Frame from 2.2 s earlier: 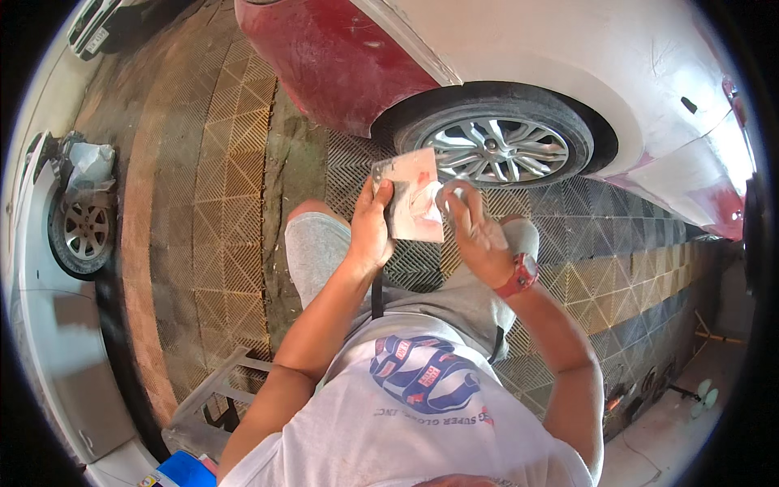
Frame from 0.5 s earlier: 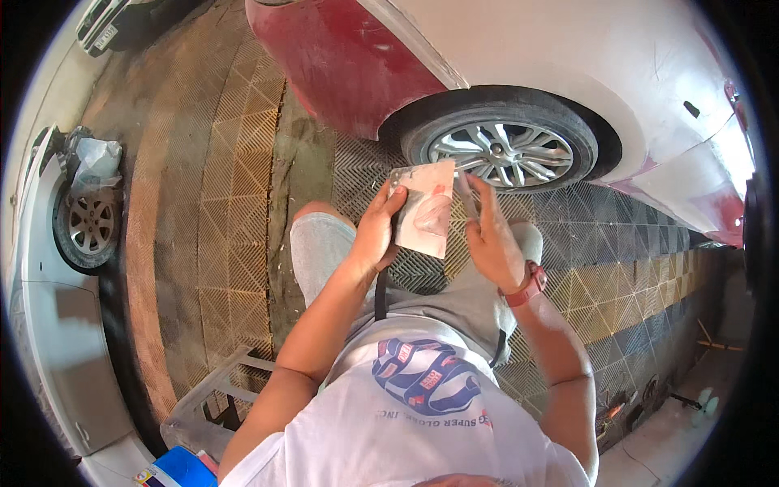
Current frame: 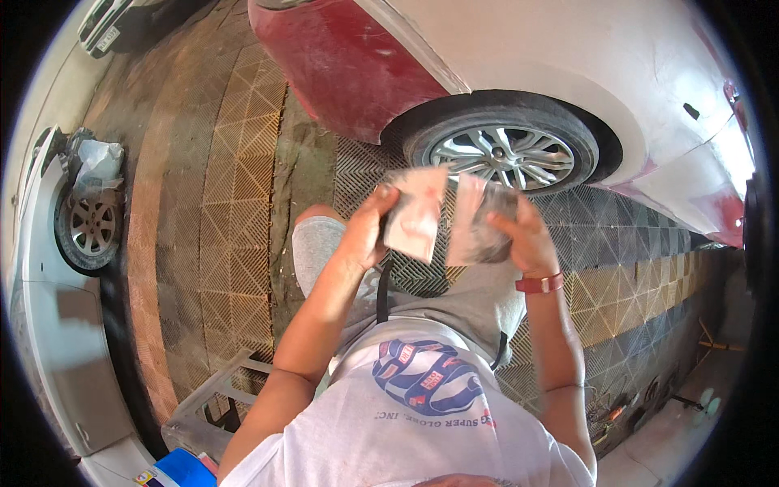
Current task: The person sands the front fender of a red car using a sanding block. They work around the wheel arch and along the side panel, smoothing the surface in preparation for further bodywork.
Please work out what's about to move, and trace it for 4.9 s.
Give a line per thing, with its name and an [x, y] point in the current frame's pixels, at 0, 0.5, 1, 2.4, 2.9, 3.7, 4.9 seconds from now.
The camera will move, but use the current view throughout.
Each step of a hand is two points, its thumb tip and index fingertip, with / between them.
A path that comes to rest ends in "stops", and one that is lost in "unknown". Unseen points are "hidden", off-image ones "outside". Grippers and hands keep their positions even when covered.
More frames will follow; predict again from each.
small metal spreader coated with pink filler: [414, 212] [428, 217] [408, 188] [388, 186] [429, 207] [383, 186] [423, 218]
wide gray metal filler spreader: [481, 220] [453, 178] [433, 227] [459, 225] [466, 202] [454, 227] [480, 197]
left hand: [393, 191]/[406, 184] [403, 186]/[413, 175] [386, 180]/[395, 169] [366, 180]/[369, 169] [401, 186]/[413, 176] [358, 180]/[366, 170] [396, 198]/[401, 187]
right hand: [481, 221]/[482, 194] [468, 217]/[440, 187] [454, 248]/[429, 216] [468, 256]/[426, 240] [469, 228]/[464, 182] [461, 257]/[424, 246] [491, 224]/[465, 189]

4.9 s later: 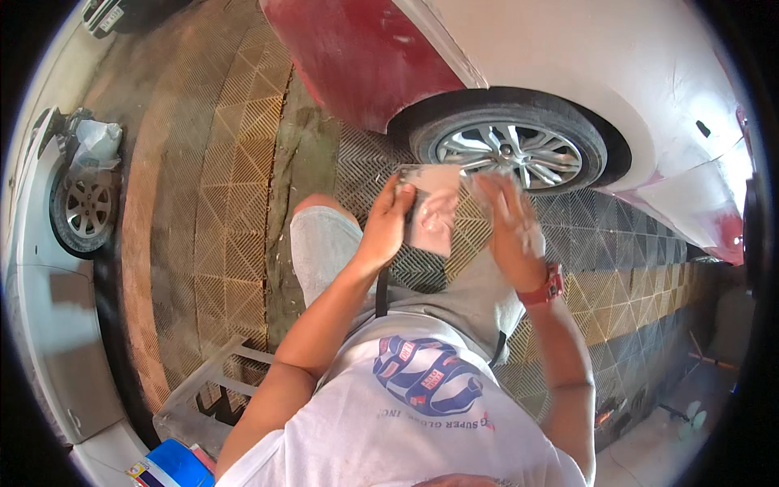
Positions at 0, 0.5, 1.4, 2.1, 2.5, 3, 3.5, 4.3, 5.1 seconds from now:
small metal spreader coated with pink filler: [430, 207] [400, 175] [442, 208] [427, 201] [421, 192] [435, 207] [405, 175] [408, 171] [405, 183]
wide gray metal filler spreader: [491, 191] [459, 213] [478, 174] [487, 195] [474, 196] [490, 185] [448, 217] [475, 220] [468, 224]
left hand: [404, 185]/[410, 174] [375, 167]/[382, 158] [411, 176]/[411, 163] [407, 180]/[416, 170] [401, 178]/[397, 168] [411, 180]/[417, 170] [383, 165]/[392, 155] [385, 163]/[397, 154] [379, 171]/[380, 160]
right hand: [499, 219]/[476, 182] [464, 251]/[427, 232] [497, 204]/[471, 171] [490, 217]/[473, 187] [479, 224]/[450, 206] [495, 216]/[470, 181] [460, 245]/[431, 221] [478, 222]/[484, 203] [468, 250]/[433, 230]

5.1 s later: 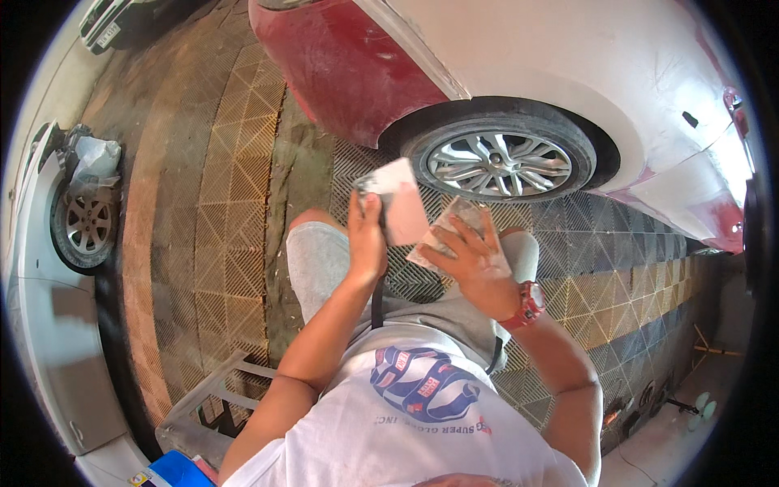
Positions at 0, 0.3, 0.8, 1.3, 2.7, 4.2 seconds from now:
small metal spreader coated with pink filler: [394, 201] [414, 195] [410, 204] [416, 214] [427, 215] [406, 198]
wide gray metal filler spreader: [458, 237] [443, 224] [466, 197] [483, 196] [487, 187] [462, 218]
left hand: [368, 191]/[370, 179] [391, 184]/[402, 174] [387, 189]/[387, 178] [393, 192]/[396, 178] [400, 188]/[395, 173] [385, 188]/[393, 178]
right hand: [459, 262]/[423, 245] [455, 251]/[433, 218] [478, 231]/[443, 208] [485, 226]/[465, 194] [487, 221]/[469, 183] [477, 238]/[454, 207]

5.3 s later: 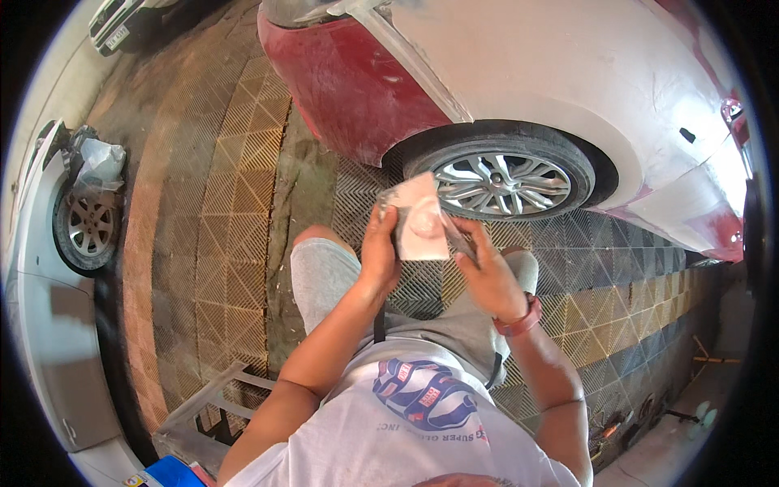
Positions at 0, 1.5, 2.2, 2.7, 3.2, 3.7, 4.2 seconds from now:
small metal spreader coated with pink filler: [415, 218] [415, 224] [418, 222] [417, 219] [402, 205] [390, 214] [398, 210]
wide gray metal filler spreader: [460, 239] [462, 220] [447, 222] [447, 226] [436, 266] [446, 246] [467, 217]
left hand: [393, 207]/[402, 195] [395, 210]/[387, 197] [400, 212]/[401, 200] [389, 205]/[399, 194] [370, 197]/[377, 184] [364, 206]/[366, 194] [371, 201]/[378, 186]
right hand: [464, 252]/[461, 213] [477, 250]/[441, 227] [463, 256]/[429, 233] [465, 258]/[444, 227] [455, 256]/[452, 216] [452, 273]/[416, 257] [475, 240]/[449, 212]

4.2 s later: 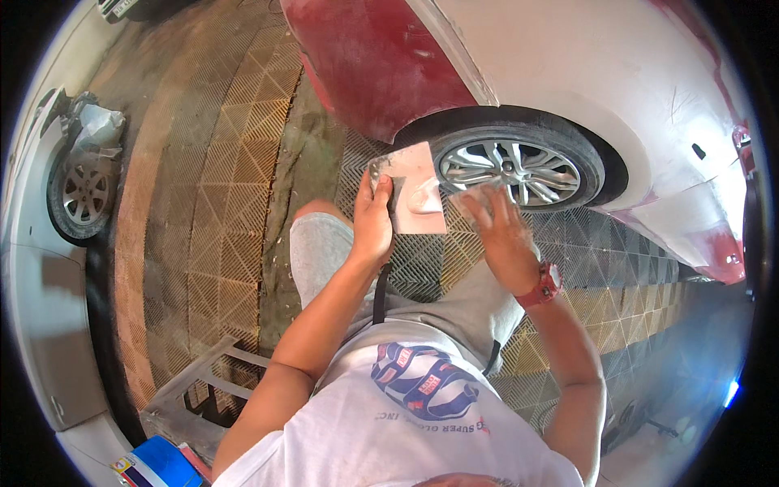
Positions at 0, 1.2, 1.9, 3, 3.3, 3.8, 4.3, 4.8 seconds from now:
small metal spreader coated with pink filler: [410, 187] [386, 196] [386, 195] [387, 195] [386, 196] [385, 196] [380, 195] [387, 197]
wide gray metal filler spreader: [480, 201] [523, 13] [519, 31] [492, 3] [499, 15] [535, 69] [546, 72] [494, 4]
left hand: [384, 176]/[391, 162] [365, 186]/[368, 180] [363, 187]/[361, 186] [367, 185]/[363, 184] stops
right hand: [485, 225]/[462, 194] [540, 50]/[476, 3] [527, 59]/[469, 14] [498, 34]/outside [515, 46]/[451, 8] [542, 100]/[491, 63] [546, 103]/[499, 55] [488, 32]/outside

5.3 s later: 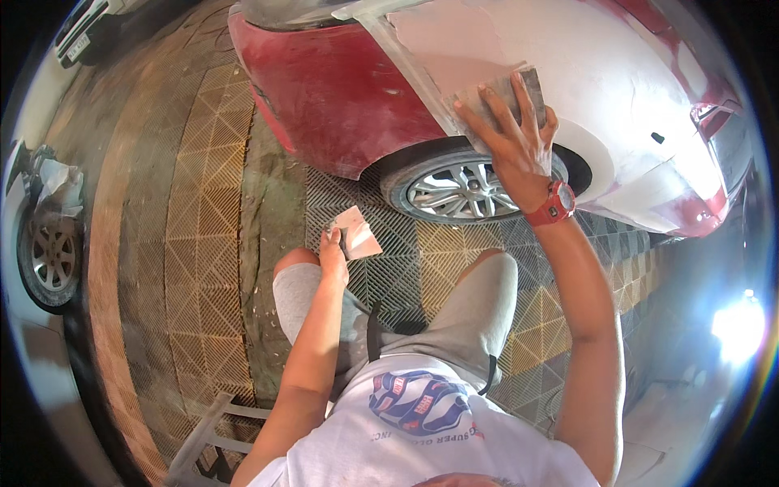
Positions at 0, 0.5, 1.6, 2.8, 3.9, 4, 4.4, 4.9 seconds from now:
small metal spreader coated with pink filler: [354, 233] [351, 233] [353, 236] [396, 220] [341, 211] [346, 222] [356, 237] [356, 238]
wide gray metal filler spreader: [500, 106] [523, 146] [509, 23] [424, 261] [518, 180] [550, 120] [555, 68] [550, 47]
left hand: [333, 227]/[333, 222] [332, 227]/[330, 222] [334, 231]/[327, 229] [377, 221]/[376, 207] [316, 209]/[323, 198] [323, 217]/[331, 209] [337, 230]/[341, 225] [337, 230]/[333, 228]
right hand: [506, 132]/[459, 105] [525, 171]/[493, 138] [518, 51]/[471, 12] [441, 278]/[405, 264] [509, 217]/[490, 177] [552, 146]/[531, 91] [564, 93]/[524, 47] [559, 66]/[515, 30]

